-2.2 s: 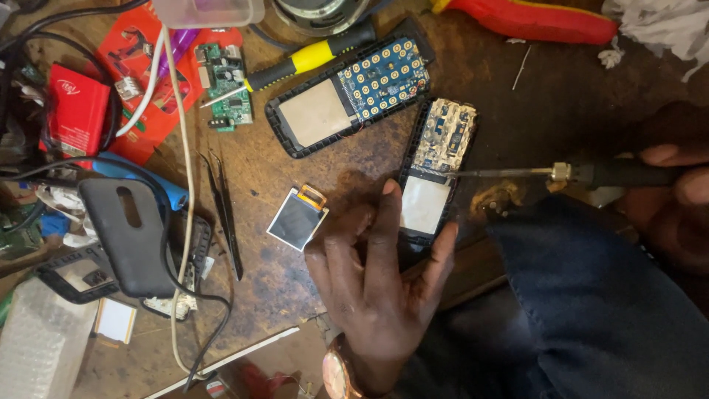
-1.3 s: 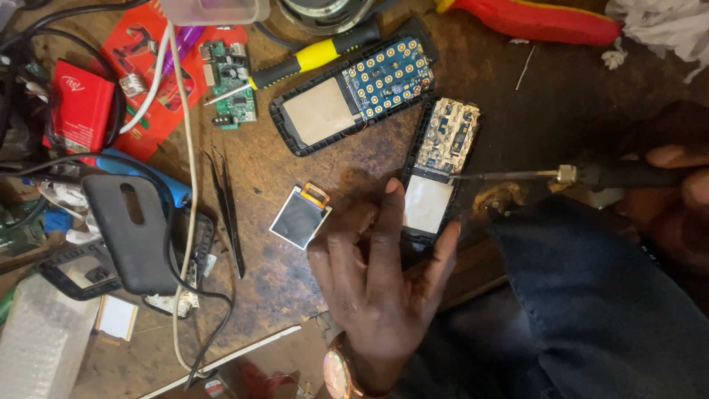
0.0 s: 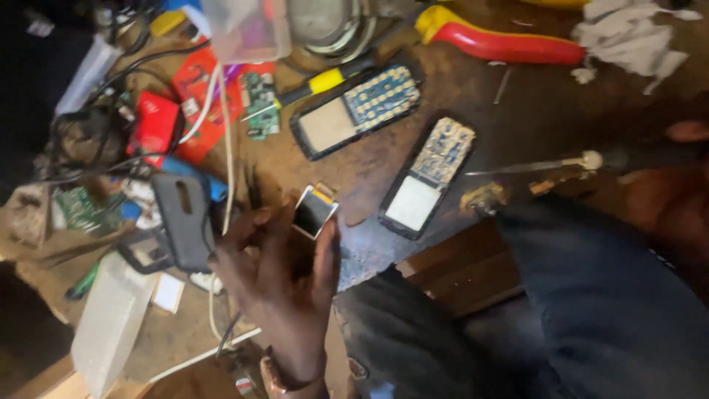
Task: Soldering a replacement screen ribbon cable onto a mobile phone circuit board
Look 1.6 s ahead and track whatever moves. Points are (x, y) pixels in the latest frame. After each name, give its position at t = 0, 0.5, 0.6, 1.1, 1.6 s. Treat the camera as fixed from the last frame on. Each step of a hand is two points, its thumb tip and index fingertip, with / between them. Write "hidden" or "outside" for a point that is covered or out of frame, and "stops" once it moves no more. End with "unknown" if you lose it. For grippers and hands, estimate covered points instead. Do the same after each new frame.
soldering iron: (609, 160) (627, 166) (627, 165) (625, 170) (624, 171)
left hand: (331, 220)/(293, 201) (438, 229)/(407, 184) (433, 224)/(411, 179) (444, 224)/(418, 180) (442, 221)/(407, 198)
right hand: outside (705, 139)/(639, 129) outside/(664, 134) outside/(703, 143) outside/(696, 145)

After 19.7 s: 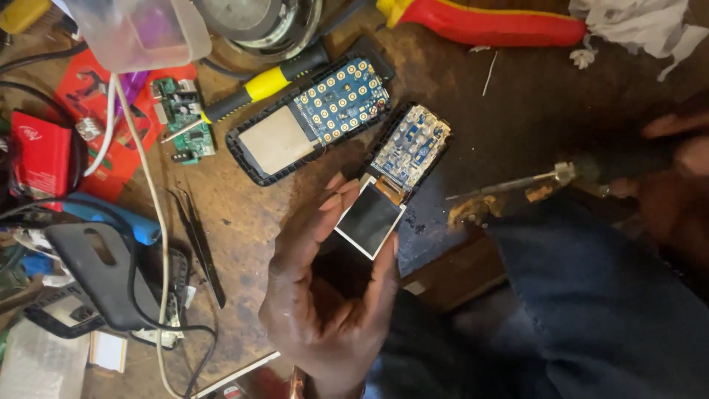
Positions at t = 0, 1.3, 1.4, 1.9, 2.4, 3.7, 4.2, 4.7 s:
soldering iron: (585, 168) (646, 117) (661, 109) (639, 88) (638, 86) (597, 135) (577, 152) (554, 173)
right hand: (614, 186)/(628, 169) (706, 107)/outside outside outside outside outside/(699, 92) unknown

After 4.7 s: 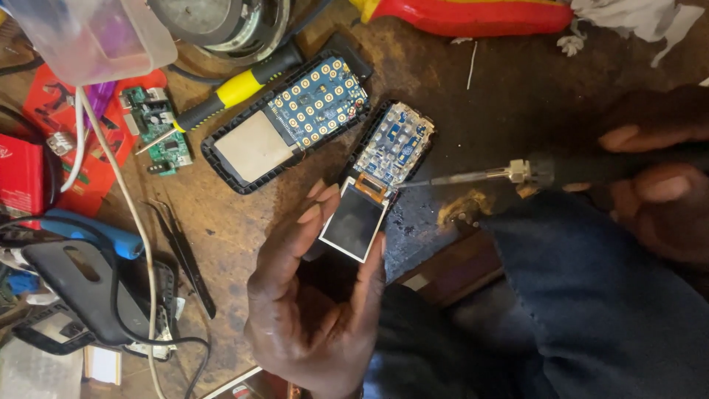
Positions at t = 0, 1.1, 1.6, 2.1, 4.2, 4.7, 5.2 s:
right hand: (660, 185)/(609, 143) (640, 180)/(595, 143) (643, 179)/(596, 142) (636, 183)/(592, 146) unknown

